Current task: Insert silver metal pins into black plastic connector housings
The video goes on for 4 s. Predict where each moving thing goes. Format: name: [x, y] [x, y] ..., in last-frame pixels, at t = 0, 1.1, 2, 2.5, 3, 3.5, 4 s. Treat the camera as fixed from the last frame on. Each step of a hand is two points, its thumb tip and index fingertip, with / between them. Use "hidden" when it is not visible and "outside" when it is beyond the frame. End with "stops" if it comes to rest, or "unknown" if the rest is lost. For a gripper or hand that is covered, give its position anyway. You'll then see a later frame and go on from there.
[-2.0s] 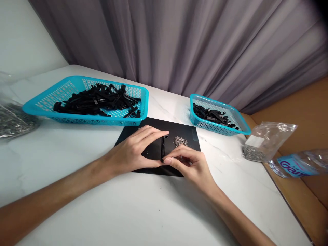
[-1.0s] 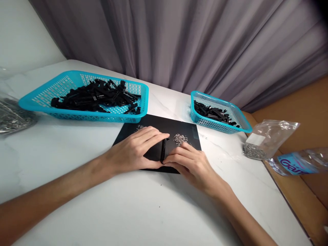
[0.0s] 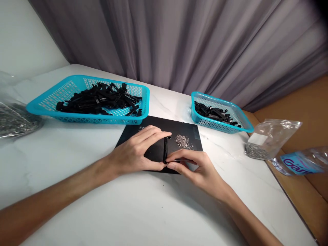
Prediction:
left hand: [165, 157]/[174, 136] [168, 156]/[175, 135] [167, 161]/[176, 135] [169, 163]/[175, 136] [171, 167]/[177, 135] [168, 162]/[175, 135] [166, 158]/[180, 140]
right hand: [170, 165]/[166, 164] [175, 163]/[167, 165] [174, 162]/[169, 165] [172, 162]/[171, 166] [172, 164]/[171, 168] [172, 163]/[170, 167] [178, 171]/[166, 175]

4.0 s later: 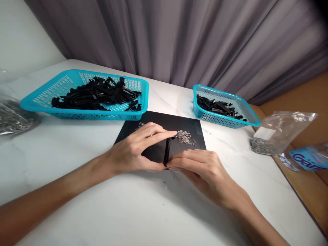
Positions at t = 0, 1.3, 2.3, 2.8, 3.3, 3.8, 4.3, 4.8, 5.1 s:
black plastic connector housing: [167, 151] [166, 145] [160, 143] [152, 120] [150, 118] [152, 124] [154, 126] [163, 149] [164, 134]
thin metal pressing tool: hidden hidden [182, 155] [187, 150] [190, 147] [192, 144] [200, 140] hidden hidden
left hand: [166, 155]/[180, 135] [170, 158]/[176, 129] [163, 149]/[167, 127] [160, 134]/[156, 106] [157, 129]/[153, 103] [159, 135]/[157, 111] [160, 137]/[159, 111] [165, 163]/[171, 137] [172, 147]/[168, 121]
right hand: [179, 167]/[166, 172] [190, 145]/[179, 148] [177, 155]/[169, 157] [183, 143]/[173, 147] [162, 153]/[159, 135] [195, 146]/[188, 142] [196, 139]/[192, 139] [193, 137]/[193, 140] [179, 147]/[179, 147]

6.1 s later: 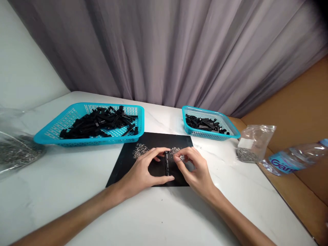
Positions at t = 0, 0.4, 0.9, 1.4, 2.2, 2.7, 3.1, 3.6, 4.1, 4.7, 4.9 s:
black plastic connector housing: [167, 163] [169, 169] [169, 170] [168, 171] [169, 172] [169, 171] [169, 172] [169, 171] [193, 135] hidden hidden
thin metal pressing tool: hidden hidden hidden hidden hidden [186, 153] [178, 158] hidden hidden hidden hidden
left hand: [173, 178]/[171, 151] [173, 184]/[171, 157] [173, 184]/[171, 159] [173, 185]/[172, 162] [173, 185]/[173, 161] [172, 186]/[171, 159] [172, 185]/[171, 159] [172, 185]/[171, 159] [142, 137]/[142, 135] [123, 138]/[121, 137] [125, 129]/[124, 129]
right hand: [178, 158]/[176, 161] [175, 160]/[171, 162] [175, 161]/[171, 163] [174, 165]/[169, 165] [168, 160]/[173, 164] [186, 148]/[179, 156] [178, 153]/[176, 159] [193, 144]/[187, 157] [198, 138]/[196, 139] [173, 159]/[167, 157] [151, 182]/[142, 169]

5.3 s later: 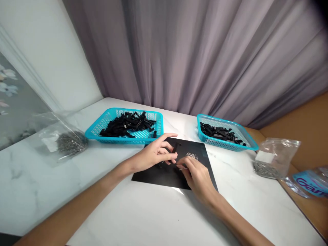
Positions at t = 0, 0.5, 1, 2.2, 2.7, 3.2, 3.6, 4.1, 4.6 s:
black plastic connector housing: [174, 150] [177, 159] [179, 161] [170, 161] [171, 164] [172, 167] [177, 162] stops
thin metal pressing tool: hidden hidden hidden hidden hidden hidden hidden [199, 164] [192, 168]
left hand: [179, 155]/[179, 139] [181, 174]/[184, 150] [183, 176]/[183, 152] [168, 174]/[176, 152] unknown
right hand: [181, 165]/[178, 168] [189, 163]/[185, 161] [187, 164]/[186, 166] [174, 174]/[172, 172] unknown

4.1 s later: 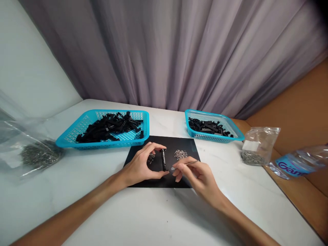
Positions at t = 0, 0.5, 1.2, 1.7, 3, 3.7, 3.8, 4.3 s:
black plastic connector housing: [163, 160] [163, 162] [163, 158] [164, 160] [166, 162] [169, 167] [169, 167] [172, 171]
thin metal pressing tool: [185, 164] [179, 168] [193, 161] [193, 159] hidden hidden hidden hidden
left hand: [165, 171]/[166, 150] [161, 171]/[166, 152] [165, 166]/[166, 148] [166, 168]/[167, 150] [168, 171]/[169, 153] [171, 178]/[172, 157] [171, 179]/[172, 158] [174, 185]/[175, 161]
right hand: [181, 164]/[174, 172] [172, 170]/[166, 173] [200, 163]/[190, 159] [195, 158]/[187, 152] [193, 155]/[186, 156] [187, 153]/[187, 155] [185, 156]/[184, 158] [184, 157]/[182, 157]

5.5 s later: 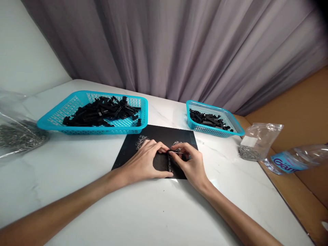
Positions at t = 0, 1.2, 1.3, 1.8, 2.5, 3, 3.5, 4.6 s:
black plastic connector housing: [170, 162] [169, 162] [170, 162] [169, 161] [170, 162] [168, 154] hidden hidden
thin metal pressing tool: [179, 153] hidden hidden [191, 145] [180, 152] hidden hidden hidden
left hand: [172, 175]/[168, 154] [171, 175]/[168, 155] [171, 175]/[168, 155] [170, 175]/[169, 153] [171, 175]/[169, 154] [173, 168]/[170, 149] [126, 117]/[128, 115] [162, 136]/[163, 134]
right hand: [172, 152]/[172, 152] [171, 151]/[173, 151] [170, 151]/[173, 151] [190, 139]/[183, 146] [182, 145]/[176, 150] [171, 156]/[173, 156] [209, 130]/[209, 130] [193, 137]/[188, 137]

